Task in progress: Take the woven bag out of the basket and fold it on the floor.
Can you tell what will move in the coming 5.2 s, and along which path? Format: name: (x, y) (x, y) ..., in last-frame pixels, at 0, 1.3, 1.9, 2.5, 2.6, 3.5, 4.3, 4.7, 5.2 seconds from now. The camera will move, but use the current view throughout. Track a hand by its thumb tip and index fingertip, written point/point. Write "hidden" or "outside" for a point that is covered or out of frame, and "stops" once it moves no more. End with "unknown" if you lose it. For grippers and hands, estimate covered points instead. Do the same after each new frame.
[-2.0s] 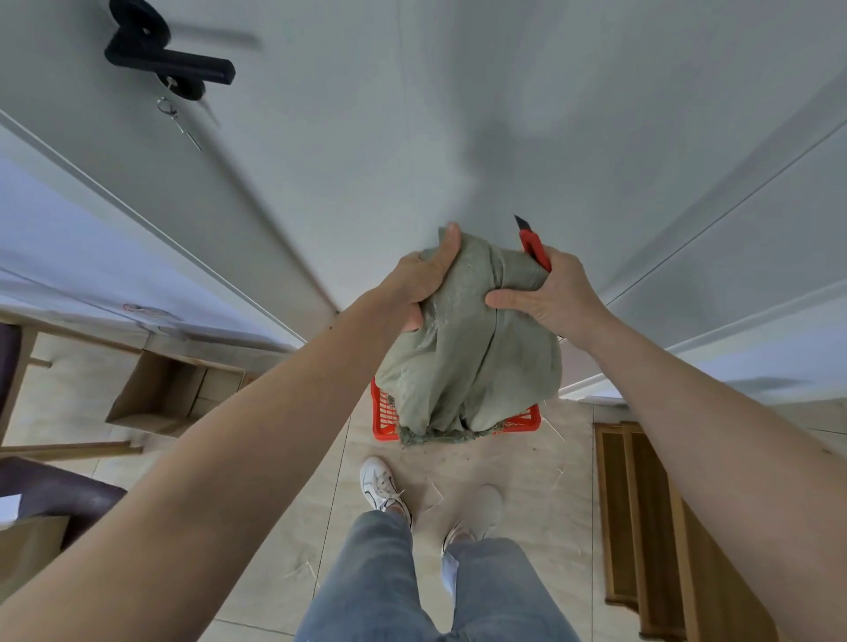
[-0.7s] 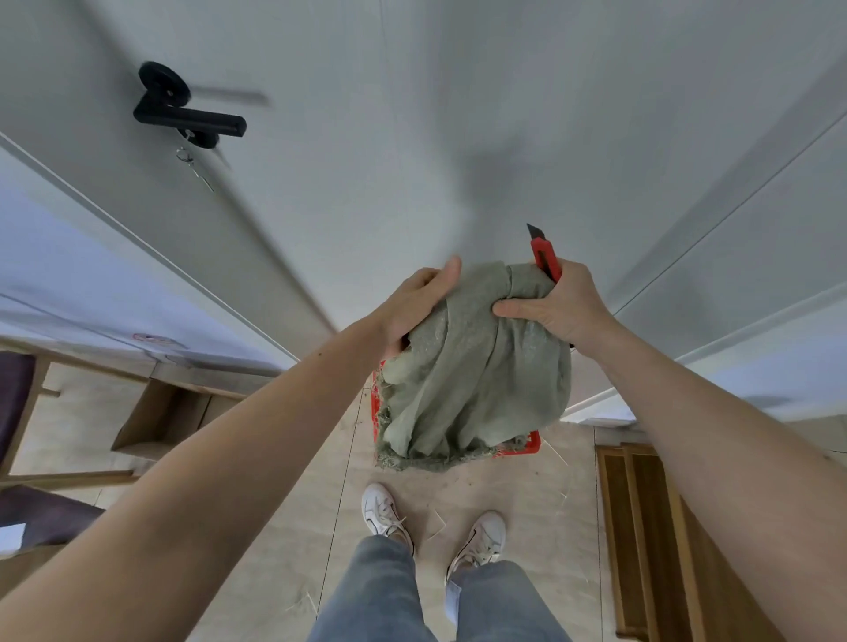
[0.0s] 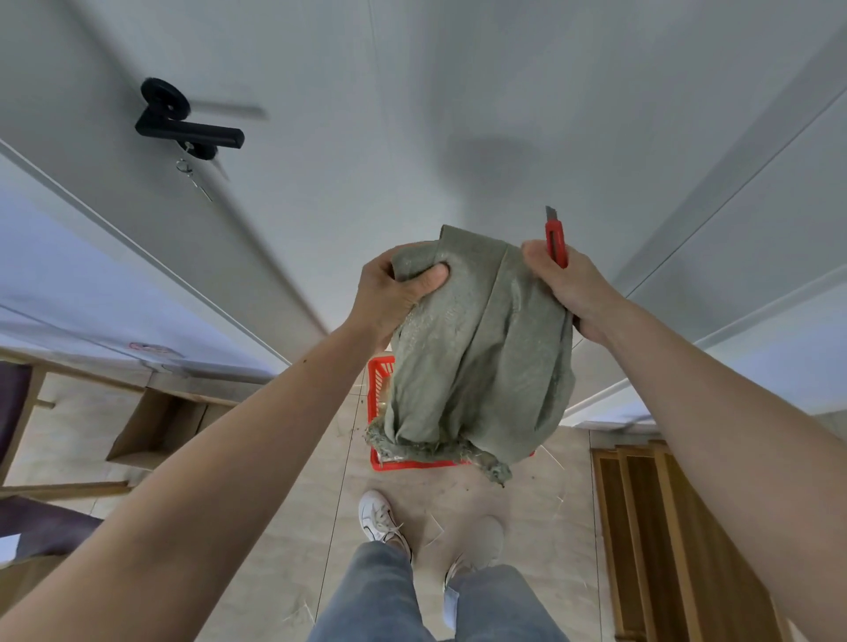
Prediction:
gray-green woven bag: (476, 351) (495, 399) (555, 607) outside outside outside outside outside outside
red utility knife: (557, 248) (618, 268) (785, 547) outside outside outside hidden hidden hidden
left hand: (451, 273)/(434, 256) (482, 335)/(467, 213) (630, 475)/(587, 370) outside outside outside outside unknown
right hand: (513, 241)/(517, 254) (560, 282)/(556, 297) (694, 583)/(720, 464) outside outside outside unknown

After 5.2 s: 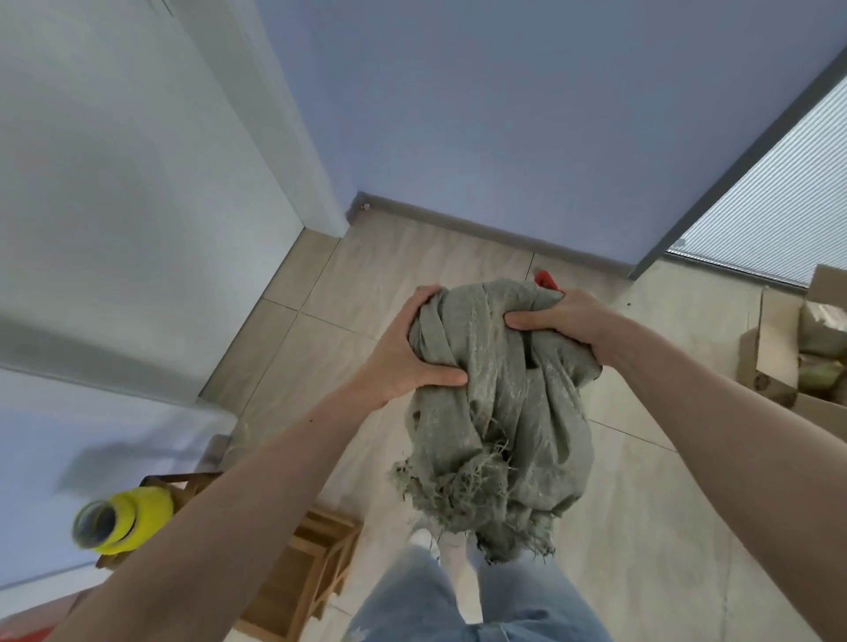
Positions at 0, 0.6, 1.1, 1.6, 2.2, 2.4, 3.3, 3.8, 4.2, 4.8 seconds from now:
gray-green woven bag: (500, 408) (523, 244) (545, 165) (560, 141) (520, 155) (515, 161) (512, 255) stops
red utility knife: (545, 281) (568, 142) hidden hidden (611, 144) (576, 191) (542, 265) (549, 261) (538, 263) (537, 261)
left hand: (468, 382)/(447, 291) (483, 200)/(455, 190) (493, 121)/(459, 144) (525, 79)/(522, 139) (492, 126)/(486, 153) (487, 139)/(487, 160) (499, 249)/(494, 253) (516, 262)/(519, 247) (516, 253)/(520, 245) (514, 253)/(519, 243)
right hand: (504, 322)/(518, 310) (522, 197)/(540, 170) (563, 132)/(579, 125) (568, 126)/(559, 139) (589, 106)/(590, 152) (581, 143)/(558, 185) (525, 253)/(537, 261) (535, 250)/(546, 260) (527, 259)/(538, 253) (526, 258)/(531, 260)

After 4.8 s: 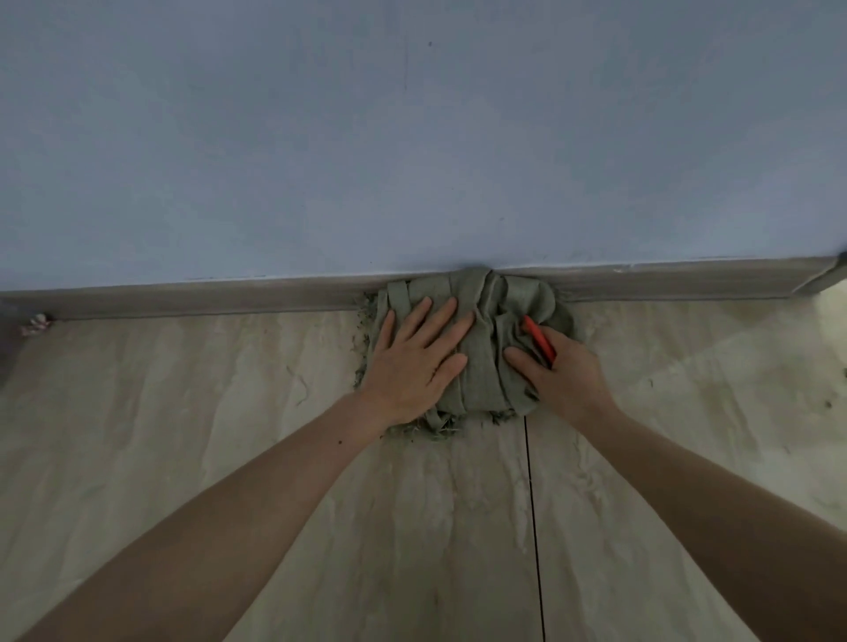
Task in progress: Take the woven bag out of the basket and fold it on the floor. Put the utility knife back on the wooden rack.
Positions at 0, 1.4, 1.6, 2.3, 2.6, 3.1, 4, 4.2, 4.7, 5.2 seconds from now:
gray-green woven bag: (470, 347) (421, 345) (421, 345) (421, 345) (421, 345) hidden hidden hidden hidden hidden

